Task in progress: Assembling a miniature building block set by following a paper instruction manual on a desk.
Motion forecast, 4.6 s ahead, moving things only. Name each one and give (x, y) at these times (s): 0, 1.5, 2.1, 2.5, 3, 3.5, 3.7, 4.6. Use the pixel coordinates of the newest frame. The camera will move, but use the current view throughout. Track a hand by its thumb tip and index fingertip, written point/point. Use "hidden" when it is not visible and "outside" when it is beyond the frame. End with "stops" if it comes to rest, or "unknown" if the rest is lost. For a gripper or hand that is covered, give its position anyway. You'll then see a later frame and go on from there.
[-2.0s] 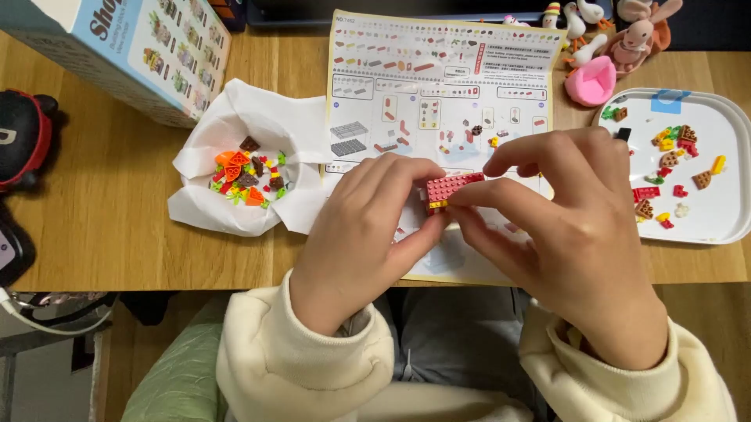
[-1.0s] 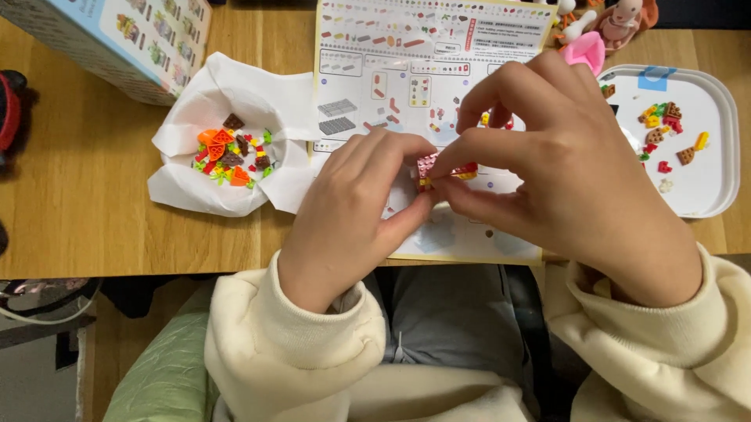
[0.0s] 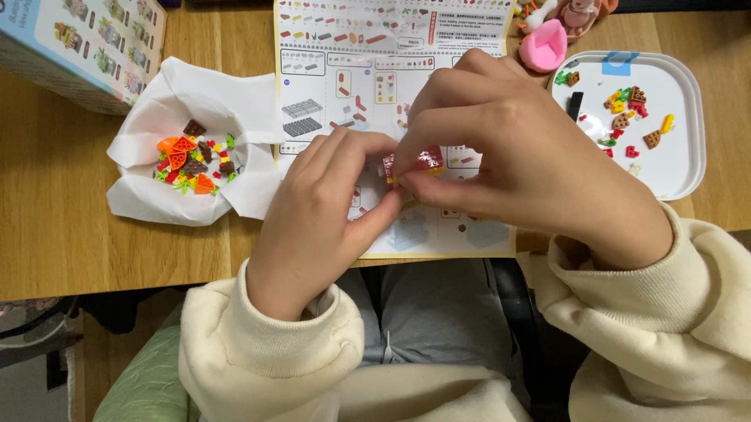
tiny yellow brick: (453, 113) (453, 113) (453, 113) (456, 117) (451, 168) (440, 172) (458, 160) (441, 171)
left hand: (398, 186)/(392, 156) (405, 192)/(395, 158) (409, 186)/(408, 159) stops
right hand: (396, 178)/(396, 174) (431, 177)/(410, 183) (488, 116)/(479, 99) (464, 112)/(466, 108) (466, 160)/(467, 156) (454, 160)/(454, 154) (472, 154)/(470, 145) (450, 171)/(446, 157)

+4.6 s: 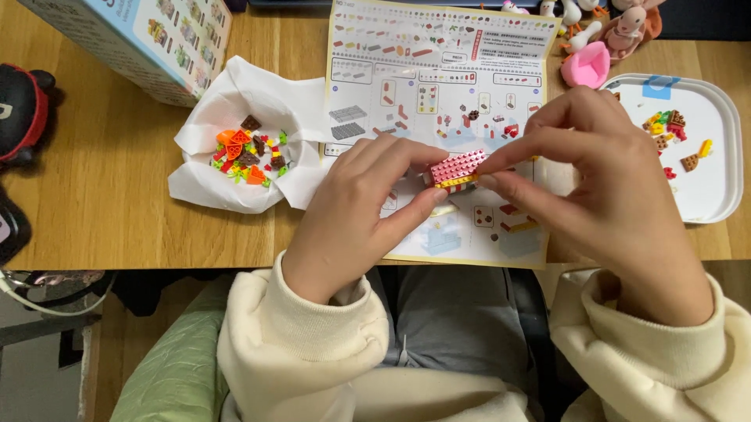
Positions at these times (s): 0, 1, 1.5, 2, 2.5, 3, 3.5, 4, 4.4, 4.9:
narrow yellow studded plate: hidden hidden (530, 153) (530, 153) (523, 156) (475, 173) (447, 179) stops
right hand: (483, 177)/(480, 164) (480, 176)/(484, 136) (572, 138)/(559, 135) (555, 158)/(548, 144) (537, 159)/(542, 153) (491, 170)/(495, 155) (467, 175)/(469, 161) (464, 165)/(467, 162) (473, 189)/(461, 170) (476, 195)/(460, 178)

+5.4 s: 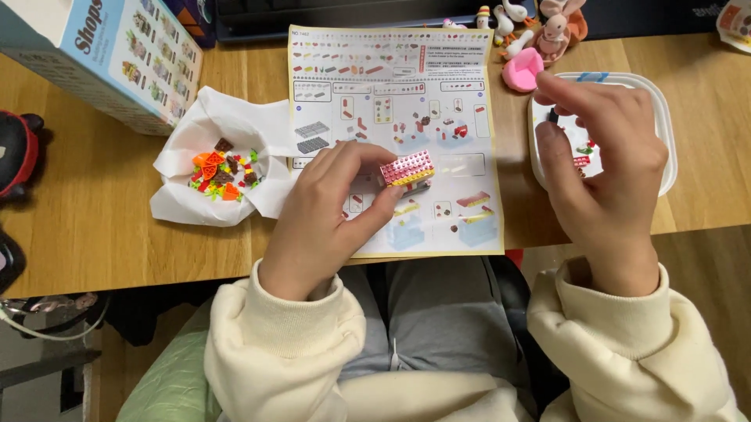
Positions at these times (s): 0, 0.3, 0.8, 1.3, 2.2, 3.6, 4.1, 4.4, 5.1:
miniature block shop with red roof: (407, 172) (409, 173) (407, 169) (407, 164) (409, 169) (410, 164) (409, 164) (405, 164) (394, 154)
left hand: (395, 187)/(392, 168) (410, 183)/(396, 175) (411, 173)/(399, 166) (409, 168)/(404, 158) (407, 172)/(407, 158) (409, 168)/(408, 155) (408, 168)/(408, 155) (403, 168)/(403, 153) (397, 161)/(389, 151)
right hand: (546, 121)/(544, 80) (539, 125)/(520, 111) (538, 160)/(523, 157) (481, 236)/(474, 212) (469, 248)/(473, 217) (471, 246)/(478, 221) (472, 246)/(479, 223) (475, 248)/(482, 227) (475, 249)/(485, 230)

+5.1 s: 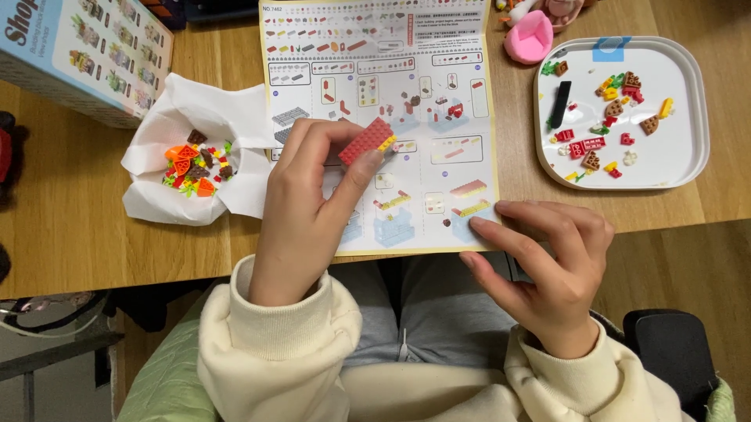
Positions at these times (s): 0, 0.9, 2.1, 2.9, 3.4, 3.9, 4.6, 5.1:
miniature block shop with red roof: (368, 144) (374, 143) (354, 138) (346, 160) stops
tiny red brick: hidden hidden hidden (457, 117) (457, 117) (456, 130) (466, 184) (466, 184)
left hand: (371, 153)/(365, 141) (387, 160)/(371, 123) (352, 153)/(343, 114) (398, 196)/(411, 149) (418, 207)/(430, 169) (413, 208)/(423, 187) (452, 198)/(447, 182) (448, 205)/(461, 185)
right hand: (467, 246)/(479, 225) (481, 230)/(481, 222) (471, 214)/(470, 202) (473, 111)/(459, 97) (464, 116)/(453, 110) (464, 123)/(473, 119) (474, 182)/(473, 178) (468, 190)/(463, 188)

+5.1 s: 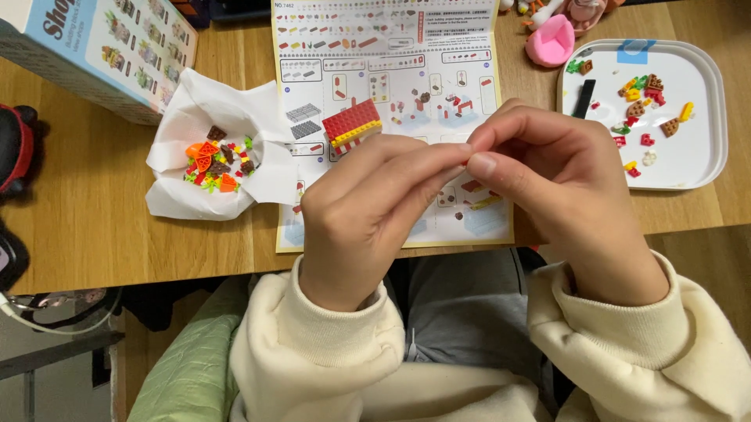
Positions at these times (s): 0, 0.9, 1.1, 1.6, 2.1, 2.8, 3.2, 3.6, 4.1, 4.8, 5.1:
tiny red brick: (468, 150) (527, 130) (514, 133) (497, 156) (485, 169) (482, 174) (482, 181) (479, 176) (465, 158) (461, 157) (459, 156)
tiny red brick: (455, 101) hidden hidden (463, 154) (473, 169) (475, 174) (475, 180) (472, 175) (458, 157) (453, 154) (451, 153)
left hand: (450, 166)/(462, 145) (433, 132)/(451, 140) (441, 137)/(459, 146) (452, 157)/(436, 131) (463, 178)/(435, 167) (468, 189)/(445, 178) (470, 195)/(442, 178) (463, 188)/(455, 175) (455, 171)/(439, 161) (447, 165)/(406, 156) (445, 163)/(408, 154)
right hand: (471, 158)/(467, 158) (531, 127)/(535, 130) (518, 130)/(524, 130) (510, 157)/(511, 155) (497, 172)/(497, 167) (492, 170)/(499, 168) (490, 175)/(497, 170) (489, 169)/(495, 167) (476, 151)/(483, 150) (471, 151)/(478, 153) (468, 151)/(475, 150)

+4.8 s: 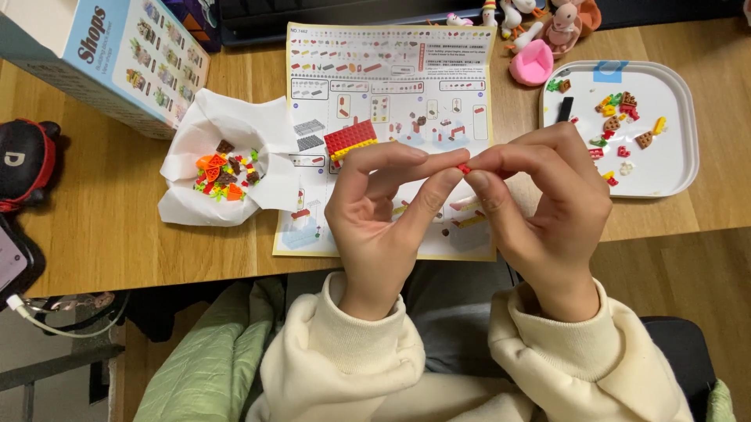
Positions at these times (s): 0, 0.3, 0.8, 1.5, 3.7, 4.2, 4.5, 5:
tiny red brick: (460, 168) (458, 167) (461, 168) (457, 166) hidden hidden hidden (469, 181)
left hand: (453, 176)/(416, 166) (451, 175)/(418, 165) (455, 175)/(432, 172) (449, 178)/(408, 198) outside outside outside outside

